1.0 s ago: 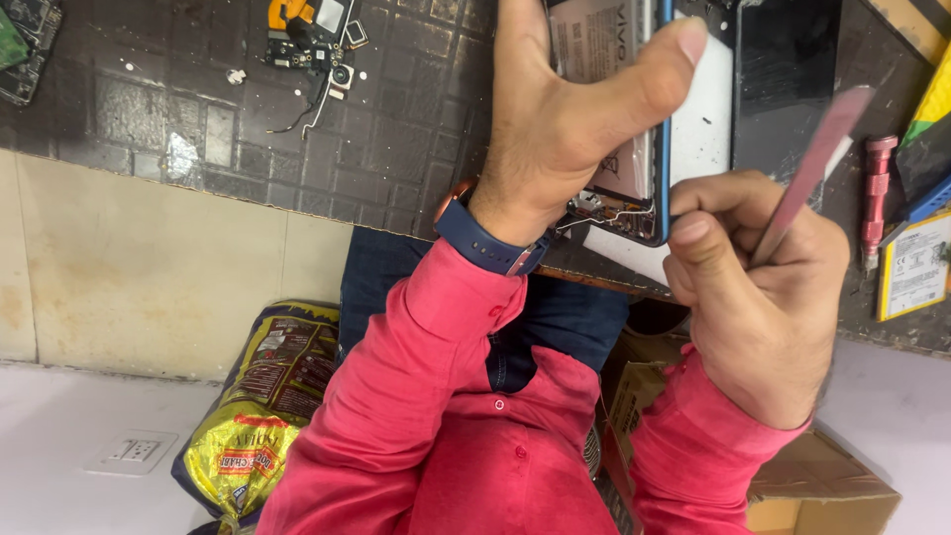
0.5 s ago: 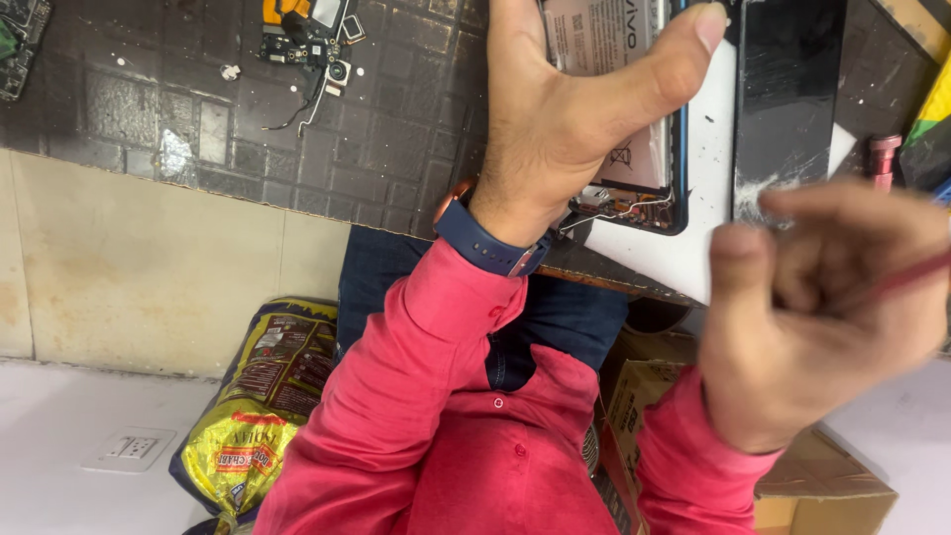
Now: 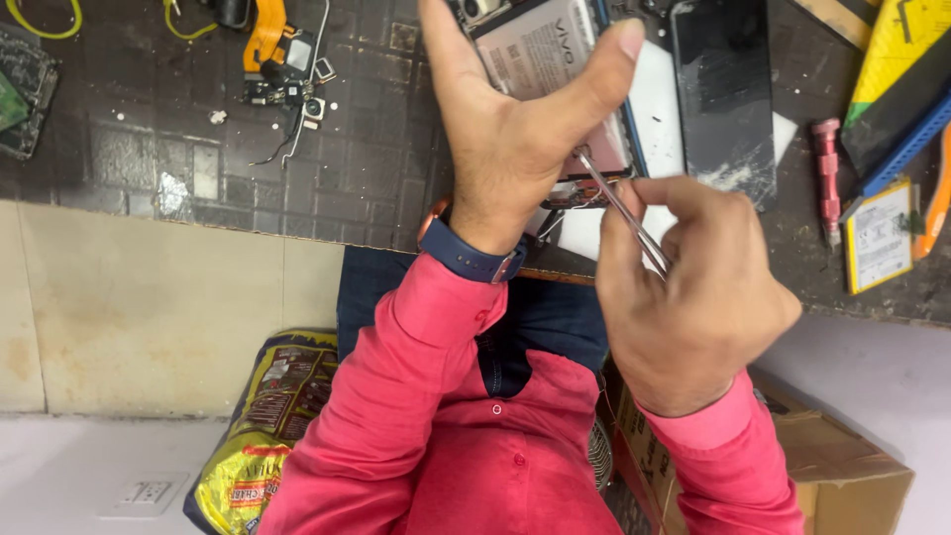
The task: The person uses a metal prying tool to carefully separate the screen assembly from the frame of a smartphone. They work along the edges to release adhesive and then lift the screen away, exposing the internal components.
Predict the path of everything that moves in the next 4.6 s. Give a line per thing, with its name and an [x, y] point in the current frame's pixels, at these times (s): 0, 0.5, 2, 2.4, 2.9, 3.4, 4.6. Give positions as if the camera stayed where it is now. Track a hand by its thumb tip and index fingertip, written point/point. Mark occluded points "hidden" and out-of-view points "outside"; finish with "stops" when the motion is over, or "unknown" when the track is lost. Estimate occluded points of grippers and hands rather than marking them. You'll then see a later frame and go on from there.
opened Vivo smartphone: [553, 74] [535, 57] [541, 48] [536, 38] [550, 43] [541, 34] [545, 19]
metal tweezers: [624, 213] hidden outside outside [788, 82] [867, 167] [867, 167]
cracked black phone screen: [724, 101] [724, 101] outside outside outside stops
left hand: [623, 52]/outside [607, 29]/outside [625, 37]/outside [626, 34]/outside [634, 41]/outside [609, 22]/outside [553, 4]/outside
right hand: [625, 195]/[651, 194] [667, 213]/[694, 221] [874, 86]/outside outside [766, 111]/[820, 91] [588, 212]/[625, 179] [809, 153]/[845, 113]

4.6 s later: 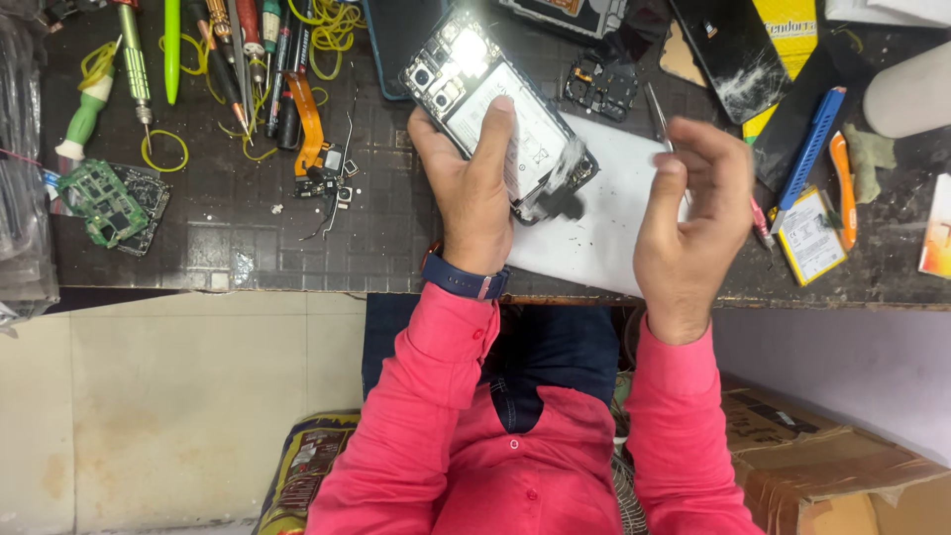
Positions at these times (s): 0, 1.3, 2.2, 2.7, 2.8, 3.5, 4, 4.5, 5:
opened Vivo smartphone: [498, 116] [498, 103] [549, 124] [532, 130] [534, 132] [526, 141] [551, 150] [584, 173] [693, 194]
left hand: [500, 106]/[456, 86] [506, 100]/[470, 74] [563, 117]/[510, 85] [534, 141]/[483, 97] [536, 144]/[485, 99] [535, 157]/[472, 123] [554, 181]/[484, 142] [544, 202]/[474, 164] [685, 193]/[686, 142]
right hand: [669, 155]/[679, 129] [601, 246]/[641, 202] [620, 242]/[650, 219] [637, 216]/[654, 204] [626, 215]/[644, 195] [587, 221]/[627, 168] [626, 194]/[660, 146] [663, 205]/[696, 168] [701, 224]/[730, 193]

